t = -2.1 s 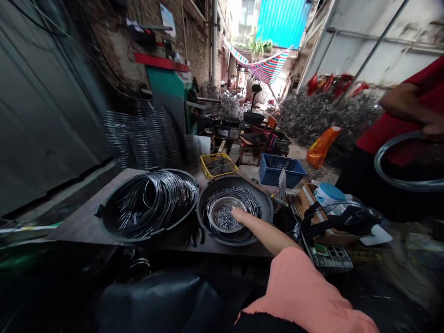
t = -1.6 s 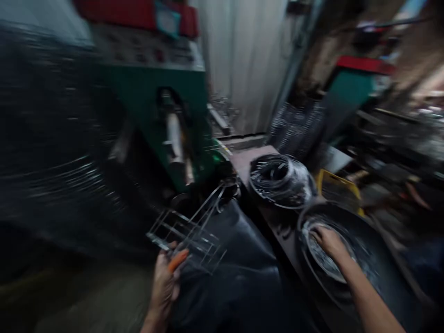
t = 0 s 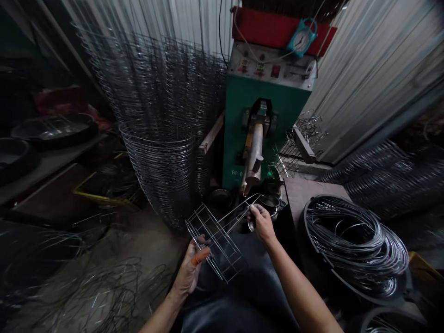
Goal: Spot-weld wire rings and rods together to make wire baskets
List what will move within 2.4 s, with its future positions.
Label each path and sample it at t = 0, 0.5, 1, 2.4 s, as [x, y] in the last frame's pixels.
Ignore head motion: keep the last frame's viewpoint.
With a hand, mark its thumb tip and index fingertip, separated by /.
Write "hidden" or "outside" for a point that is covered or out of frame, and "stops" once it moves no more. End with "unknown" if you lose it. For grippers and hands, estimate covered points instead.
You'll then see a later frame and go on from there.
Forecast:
curved wire basket with rings: [218, 239] [213, 244] [214, 252] [221, 231]
left hand: [206, 249]/[203, 239] [202, 259]/[199, 246] [230, 246]/[219, 222] [246, 206]/[240, 203]
right hand: [250, 205]/[250, 212] [248, 213]/[248, 221] [246, 218]/[245, 227] [250, 198]/[249, 203]

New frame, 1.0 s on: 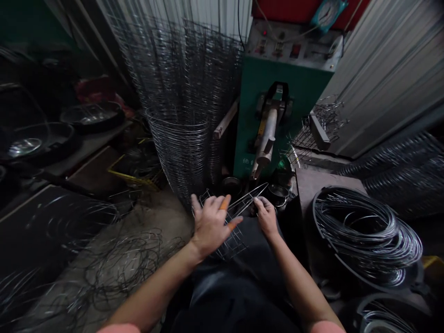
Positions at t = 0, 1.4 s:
curved wire basket with rings: [225, 222] [231, 209]
left hand: [239, 217]/[230, 198] [256, 188]/[249, 186]
right hand: [255, 198]/[254, 206] [260, 181]/[258, 186]

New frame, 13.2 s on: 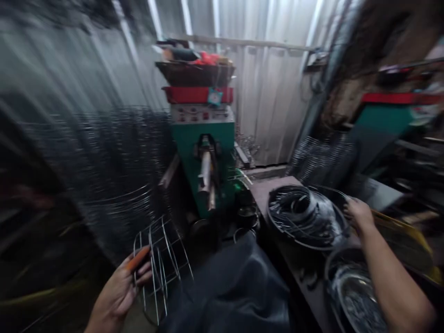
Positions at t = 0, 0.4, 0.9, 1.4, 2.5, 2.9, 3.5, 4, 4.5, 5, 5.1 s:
curved wire grid panel: [162, 268] [195, 254] [184, 265] [183, 265] [186, 252] [195, 239] [200, 232] stops
pair of thin wire rings: [314, 217] [308, 226] [206, 250] [207, 256] [209, 230] [214, 219] [216, 217] [217, 215] [216, 216] [214, 215] [213, 214]
left hand: [148, 252]/[148, 249] [191, 245]/[188, 237] [163, 241]/[179, 247] [190, 254]/[188, 250] [184, 249]/[183, 246] [195, 229]/[192, 227] [199, 223]/[197, 222] [200, 221]/[198, 219] stops
right hand: [350, 196]/[347, 196] [325, 201]/[319, 199] [226, 234]/[225, 235] [225, 236]/[224, 238] [223, 214]/[222, 213] [228, 208]/[228, 209] [228, 205]/[228, 208] [228, 204]/[229, 206] [228, 204]/[229, 206] [224, 207]/[224, 204] [221, 211]/[221, 209]

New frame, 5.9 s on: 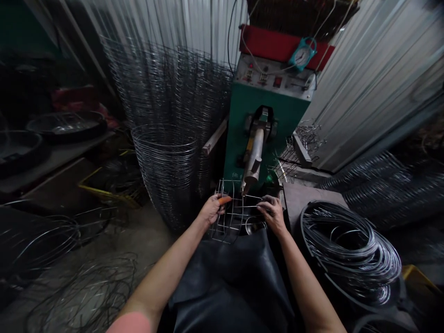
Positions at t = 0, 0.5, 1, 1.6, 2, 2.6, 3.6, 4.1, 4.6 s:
curved wire grid panel: [228, 212] [229, 207] [230, 205] [230, 204] [229, 206] [230, 205] [224, 289] [229, 251] [236, 238]
pair of thin wire rings: [246, 203] [246, 200] [247, 197] [247, 195] [248, 196] [247, 200] [269, 247] [265, 235] [265, 225]
left hand: [233, 200]/[227, 198] [232, 196]/[227, 195] [234, 193]/[229, 192] [235, 191]/[229, 191] [235, 191]/[229, 190] [235, 194]/[229, 193] [206, 241]/[206, 238] [213, 220]/[226, 227] [210, 229]/[210, 224]
right hand: [259, 206]/[257, 205] [263, 203]/[261, 204] [264, 200]/[262, 202] [264, 198]/[262, 200] [264, 198]/[262, 201] [263, 205]/[262, 207] [264, 264]/[262, 245] [258, 293]/[248, 287] [259, 248]/[252, 244]

